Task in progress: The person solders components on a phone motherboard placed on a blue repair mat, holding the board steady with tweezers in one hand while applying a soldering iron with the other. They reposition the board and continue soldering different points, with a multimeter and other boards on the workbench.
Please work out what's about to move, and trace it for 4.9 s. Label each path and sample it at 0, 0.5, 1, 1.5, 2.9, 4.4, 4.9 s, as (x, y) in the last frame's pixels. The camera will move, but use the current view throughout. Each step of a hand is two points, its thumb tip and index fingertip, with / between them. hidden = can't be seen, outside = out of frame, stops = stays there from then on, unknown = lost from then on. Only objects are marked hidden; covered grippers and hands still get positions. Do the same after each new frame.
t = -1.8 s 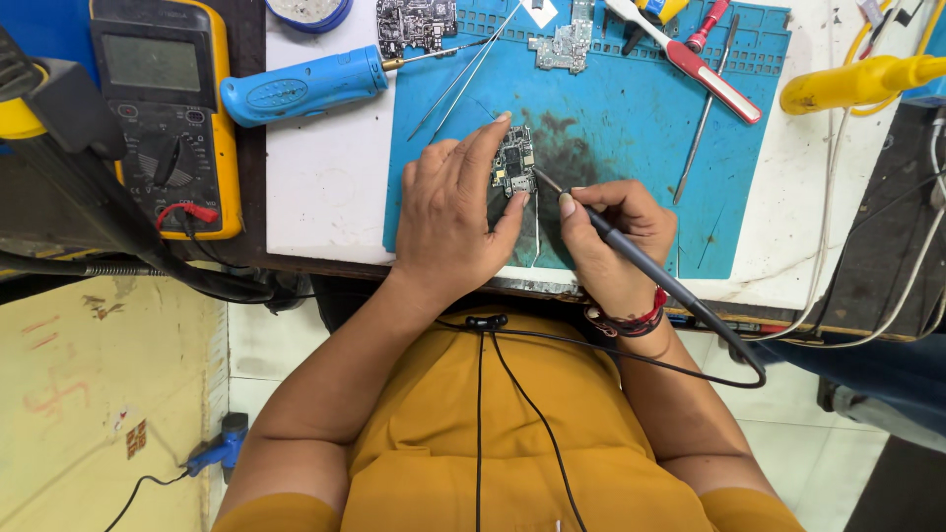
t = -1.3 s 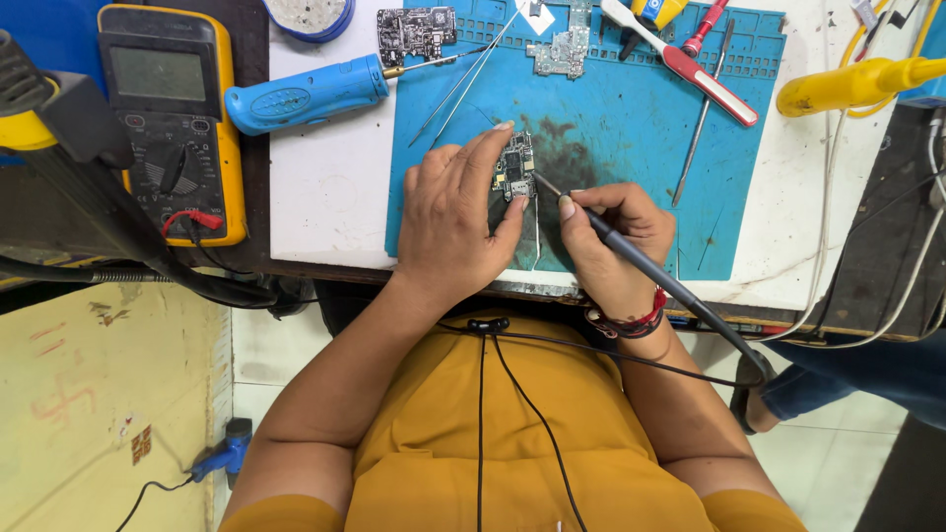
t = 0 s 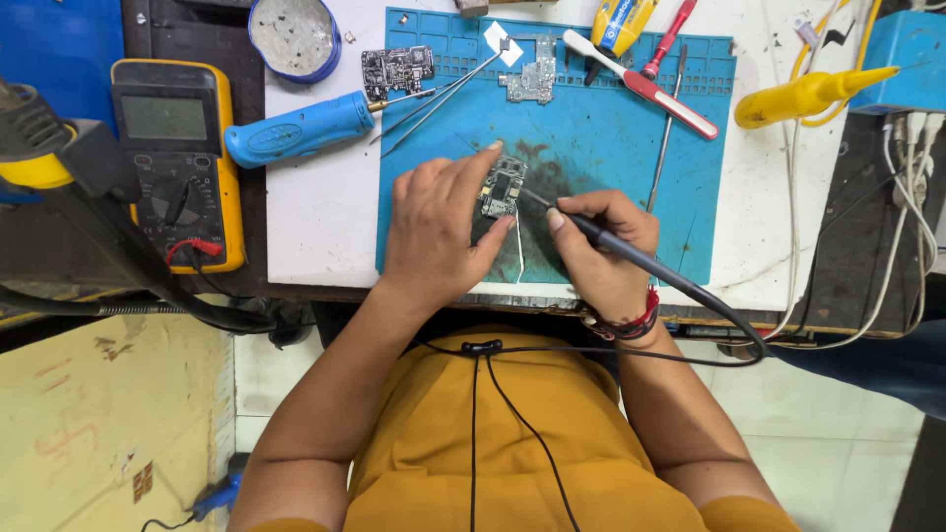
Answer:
dark grey corded soldering iron: (633, 254) (629, 266) (630, 270) (628, 269) (625, 270) (622, 273) (618, 276)
left hand: (511, 223)/(494, 145) (510, 225)/(513, 155) stops
right hand: (556, 214)/(564, 207) (554, 228)/(563, 224) (554, 229)/(563, 224) (552, 230)/(560, 224) stops

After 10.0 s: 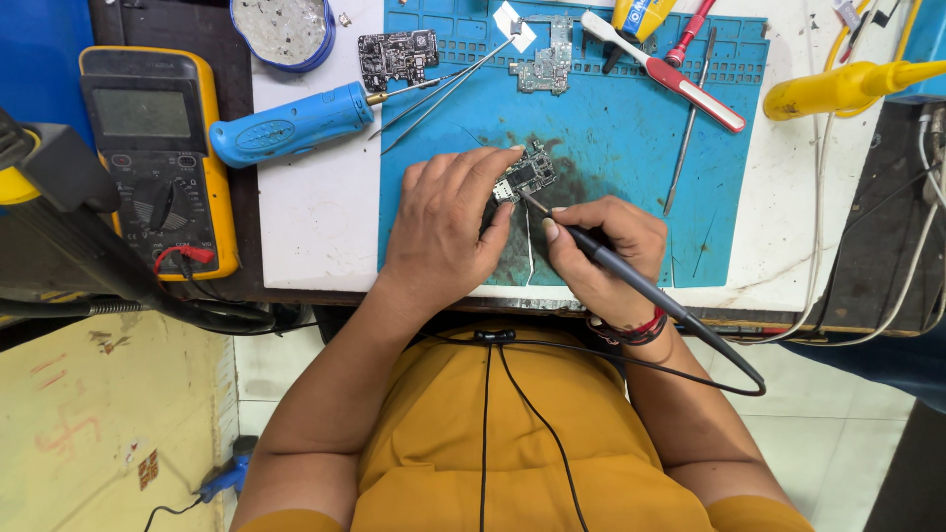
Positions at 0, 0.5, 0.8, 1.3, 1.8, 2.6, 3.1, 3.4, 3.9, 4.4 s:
left hand: (508, 210)/(513, 151) (508, 209)/(512, 150) (499, 204)/(515, 154) outside unknown
right hand: (554, 221)/(562, 214) (556, 220)/(565, 212) (558, 215)/(568, 208) (561, 211)/(570, 205) (565, 205)/(579, 195) (555, 213)/(563, 210) stops

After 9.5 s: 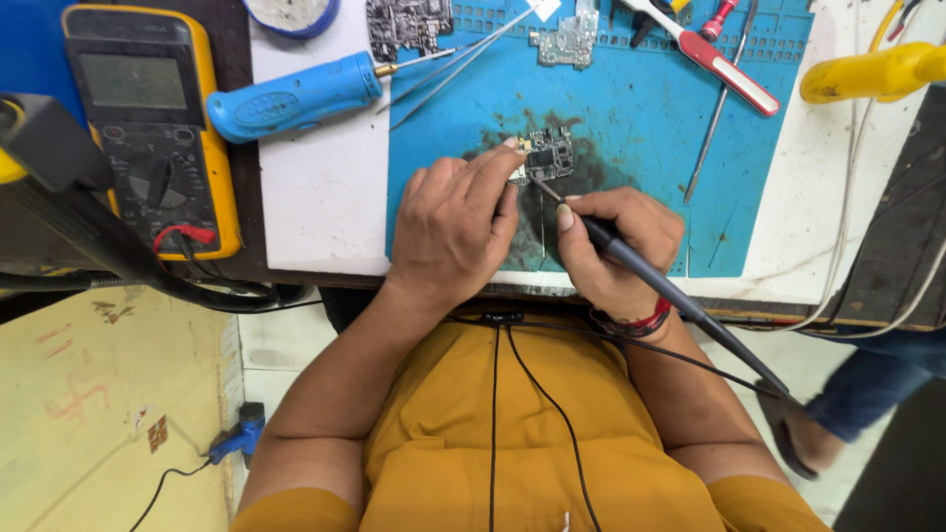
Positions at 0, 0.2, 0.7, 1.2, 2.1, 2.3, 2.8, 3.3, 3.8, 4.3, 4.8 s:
dark grey corded soldering iron: (643, 269) (640, 270) (642, 248) (648, 265) (672, 251) (677, 243) (669, 227) (661, 240) (656, 244) stops
left hand: (510, 193)/(518, 151) (510, 193)/(517, 151) (502, 196)/(514, 164) (510, 210)/(519, 187) (512, 198)/(518, 167) (524, 184)/(528, 132) (525, 200)/(524, 116) (532, 199)/(525, 114) (535, 203)/(530, 120) stops
right hand: (567, 211)/(576, 207) (566, 211)/(573, 206) (577, 198)/(599, 183) (565, 206)/(576, 202) (608, 188)/(617, 178) (611, 179)/(619, 169) (598, 168)/(608, 156) (586, 179)/(599, 176) (579, 184)/(593, 181) stops

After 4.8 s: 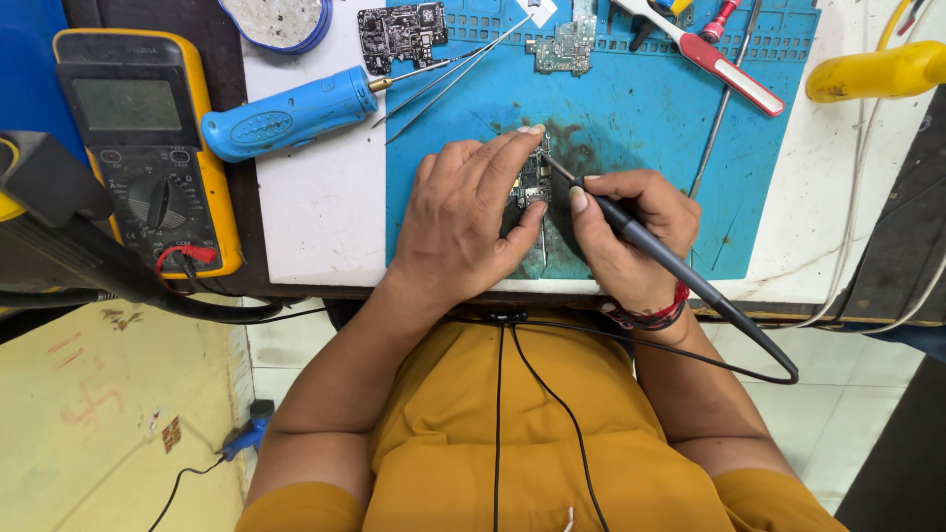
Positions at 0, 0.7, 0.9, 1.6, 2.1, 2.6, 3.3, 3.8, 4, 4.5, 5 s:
dark grey corded soldering iron: (658, 248) (651, 246) (652, 244) (647, 262) (639, 263) stops

